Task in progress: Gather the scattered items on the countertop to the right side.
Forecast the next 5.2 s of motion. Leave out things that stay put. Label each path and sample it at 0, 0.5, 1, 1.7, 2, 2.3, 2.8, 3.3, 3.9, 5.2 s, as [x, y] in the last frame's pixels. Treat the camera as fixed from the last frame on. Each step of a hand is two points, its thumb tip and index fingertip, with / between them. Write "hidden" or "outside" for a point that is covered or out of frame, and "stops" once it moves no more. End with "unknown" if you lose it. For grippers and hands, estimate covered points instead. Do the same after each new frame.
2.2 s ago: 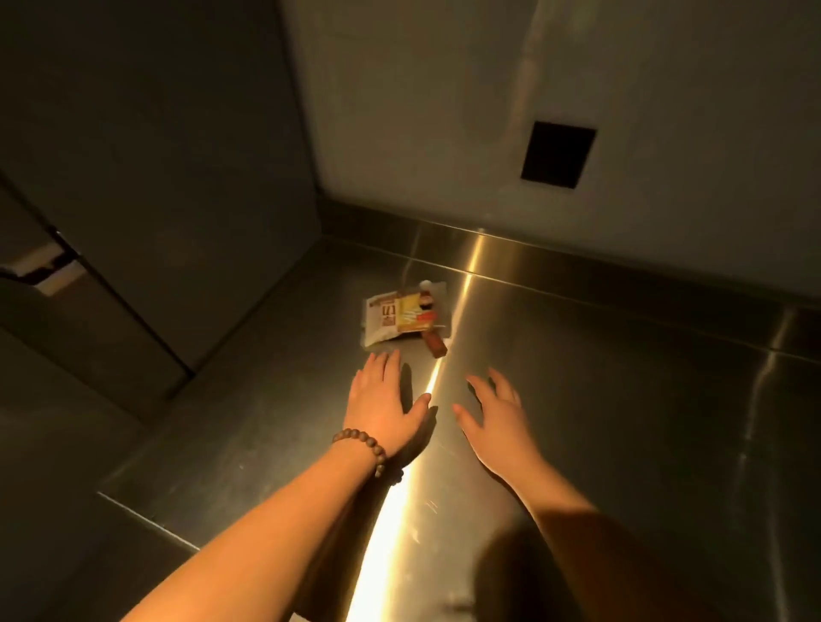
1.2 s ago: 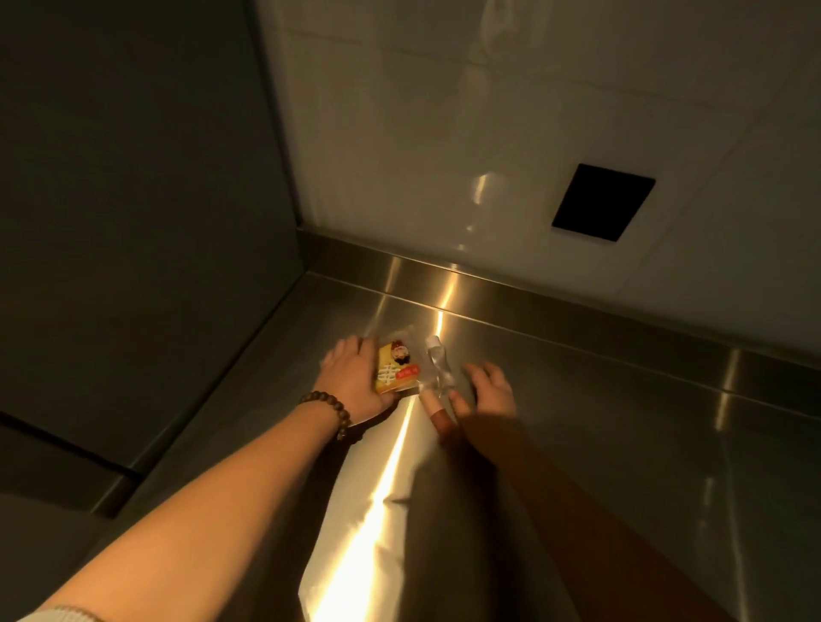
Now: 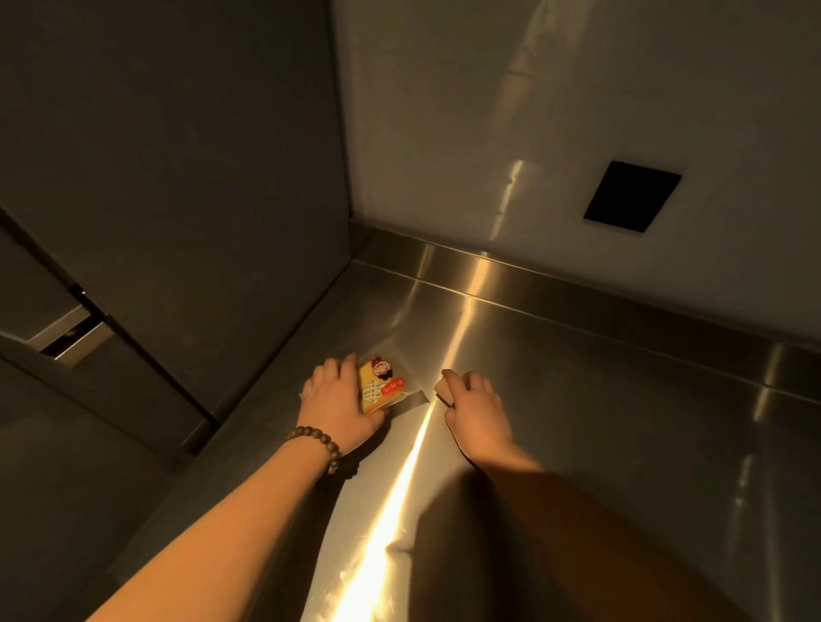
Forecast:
yellow and white snack packet: [372, 386] [544, 436] outside outside outside outside outside outside outside outside
brown lip gloss tube: [445, 391] [619, 471] outside outside outside outside outside outside outside outside
left hand: [389, 403]/[358, 347] [558, 462]/[535, 391] outside outside outside outside outside outside outside outside
right hand: [454, 402]/[446, 366] [624, 490]/[634, 438] outside outside outside outside outside outside outside outside

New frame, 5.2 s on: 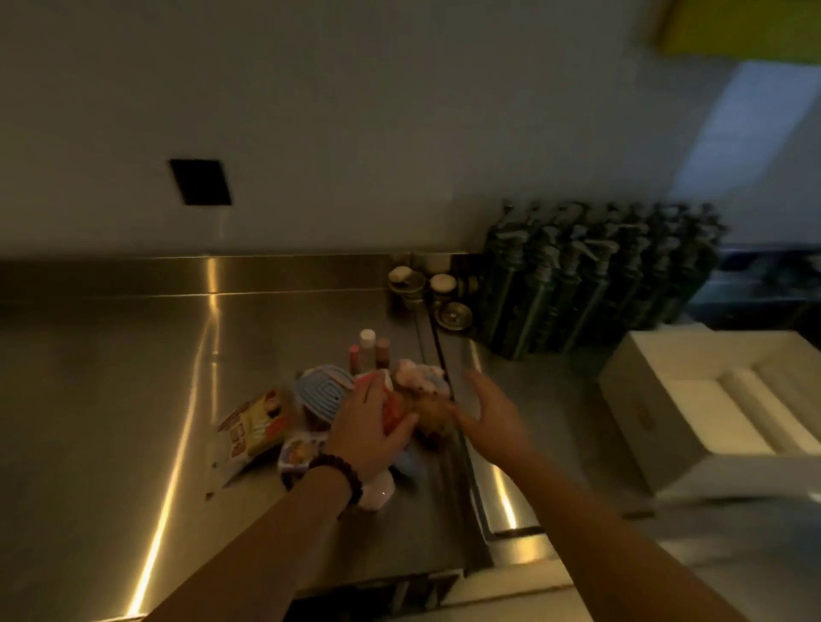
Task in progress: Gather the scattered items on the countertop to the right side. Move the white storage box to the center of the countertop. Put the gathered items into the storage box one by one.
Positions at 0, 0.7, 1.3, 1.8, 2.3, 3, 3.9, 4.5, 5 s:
yellow and white snack packet: [253, 433] [253, 433] [253, 433] [253, 433] [253, 433] [253, 433] [253, 433] [253, 433] [239, 455]
white storage box: [718, 410] [718, 410] [689, 414] [694, 400] [545, 402] [128, 443] [116, 375] [92, 380] [74, 378]
left hand: [418, 409]/[386, 362] [710, 414]/[661, 360] [712, 390]/[675, 347] [710, 377]/[651, 342] [528, 417]/[470, 375] outside outside [24, 360]/outside [176, 407]/[177, 352]
right hand: [446, 402]/[462, 368] [809, 402]/[816, 370] outside outside [667, 356]/[643, 306] [199, 365]/[197, 310] [160, 328]/[168, 294] [176, 337]/[179, 346] [238, 483]/[230, 403]

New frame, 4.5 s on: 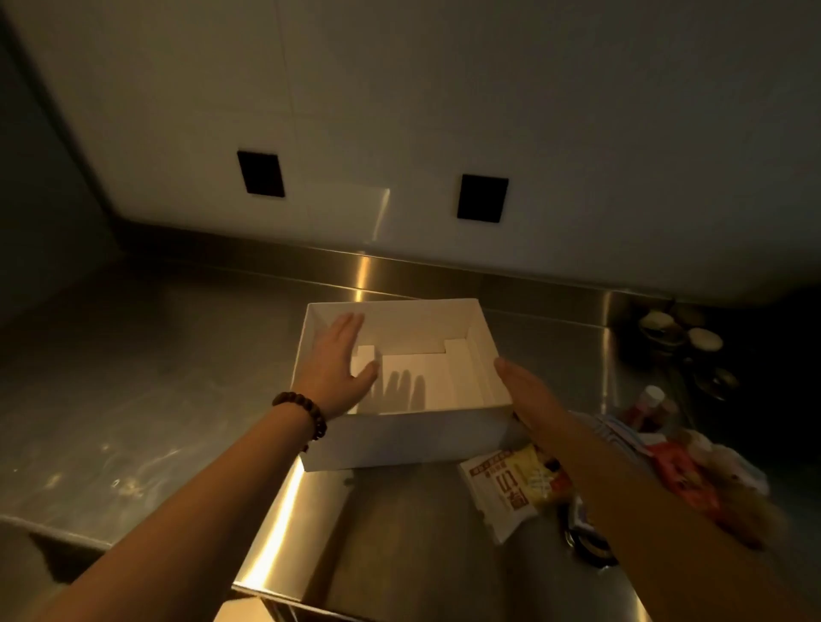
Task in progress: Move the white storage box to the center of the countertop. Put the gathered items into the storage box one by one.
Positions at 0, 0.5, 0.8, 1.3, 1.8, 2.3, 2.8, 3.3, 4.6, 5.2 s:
yellow and white snack packet: [516, 486] [515, 491] [516, 484] [566, 383] [403, 336] [405, 367] [410, 373] hidden [418, 377] [418, 377]
blue hairbrush: [618, 440] [618, 440] [618, 440] [618, 440] [618, 440] [618, 440] [618, 440] [618, 440] [615, 465] [607, 461]
left hand: [378, 356]/[359, 308] [494, 434]/[488, 374] [494, 429]/[488, 382] [524, 348]/[503, 340] [379, 327]/[378, 322] [392, 362]/[384, 332] [402, 411]/[399, 361] [445, 366]/[440, 330] [657, 495]/[599, 413] [647, 490]/[597, 421]
right hand: [494, 360]/[482, 366] [526, 525]/[505, 432] [531, 499]/[503, 440] [580, 404]/[565, 337] [424, 360]/[400, 304] [410, 392]/[407, 333] [418, 396]/[407, 356] [435, 352]/[426, 318] [681, 490]/[686, 457] [682, 477]/[688, 449]

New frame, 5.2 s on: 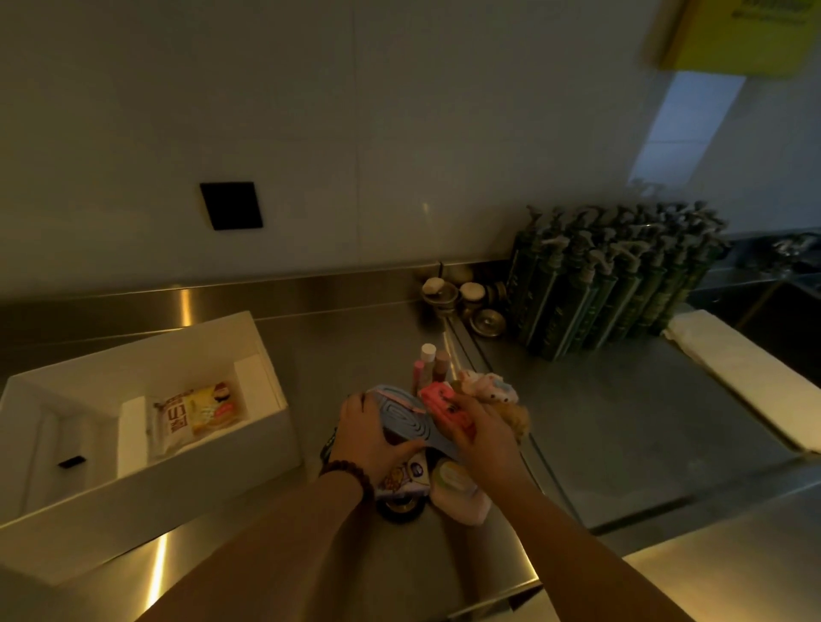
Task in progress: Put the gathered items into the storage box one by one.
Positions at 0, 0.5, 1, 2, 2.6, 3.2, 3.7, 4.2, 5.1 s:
blue hairbrush: [413, 421] [426, 429] [411, 409] [201, 396] [187, 403] [166, 405] [170, 400] [150, 403] [150, 403]
red-pink packet: [445, 405] [460, 408] [459, 394] [261, 328] [232, 351] [212, 378] [198, 374] [203, 367] [203, 367]
brown plush toy: [513, 419] [513, 419] hidden hidden hidden hidden hidden hidden [492, 423]
left hand: [424, 436]/[382, 392] [437, 458]/[418, 377] [418, 432]/[392, 377] [182, 404]/[137, 374] [159, 419]/[153, 389] [139, 421]/[150, 387] [148, 413]/[142, 374] [271, 368]/[254, 324] [502, 434]/[468, 387]
right hand: [445, 415]/[448, 388] [463, 418]/[466, 392] [460, 407]/[462, 380] [248, 337]/[250, 312] [210, 357]/[218, 336] [209, 375]/[206, 362] [194, 407]/[182, 360] [320, 353]/[314, 312] [499, 404]/[497, 370]

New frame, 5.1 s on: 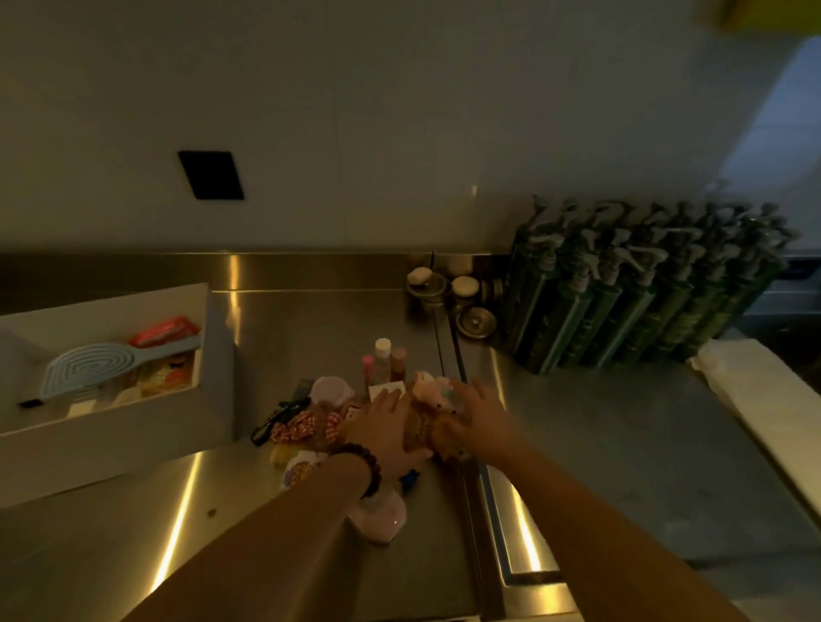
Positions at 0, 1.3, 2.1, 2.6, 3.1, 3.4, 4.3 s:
brown plush toy: [434, 433] [392, 304] [108, 373] [111, 396] [83, 405] stops
pale patterned scrunchie: [439, 394] [459, 300] [153, 292] [149, 308] [155, 346] [166, 364] [172, 358]
left hand: [435, 449]/[414, 391] [386, 324]/[362, 286] [98, 381]/[97, 341] [77, 408]/[103, 380] [100, 382]/[112, 336] [115, 398]/[124, 353] [245, 341]/[255, 299]
right hand: [438, 416]/[450, 378] [462, 308]/[464, 296] [134, 308]/[142, 292] [133, 319]/[142, 299] [140, 352]/[156, 324] [147, 374]/[153, 344] [291, 343]/[303, 306]

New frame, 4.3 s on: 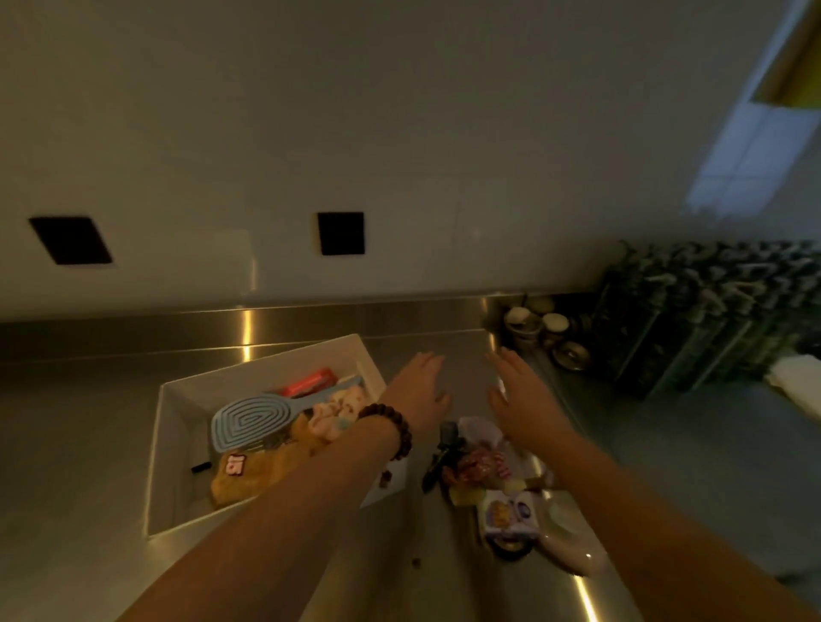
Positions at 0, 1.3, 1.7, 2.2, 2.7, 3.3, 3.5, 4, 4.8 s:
small clear bottle with white cap: hidden [511, 370] [437, 326] [231, 368] [197, 377] [193, 385] [177, 395] stops
brown lip gloss tube: hidden [518, 375] [445, 336] [263, 374] [223, 378] [219, 386] [204, 397] [208, 424] [197, 431]
pink lip balm tube: hidden [506, 374] [434, 334] [218, 377] [197, 390] [177, 402] [170, 406] [162, 408] [162, 408]
left hand: [449, 386]/[441, 346] [512, 376]/[505, 366] [445, 333]/[429, 314] [244, 375]/[231, 360] [203, 380]/[194, 367] [203, 387]/[194, 360] [191, 401]/[161, 362] [188, 403]/[171, 375] [185, 415]/[176, 387]
right hand: [489, 386]/[487, 350] [522, 376]/[509, 365] [448, 337]/[429, 317] [249, 377]/[248, 364] [207, 390]/[201, 374] [201, 396]/[196, 381] [190, 404]/[182, 388] [206, 425]/[202, 413] [199, 442]/[190, 423]

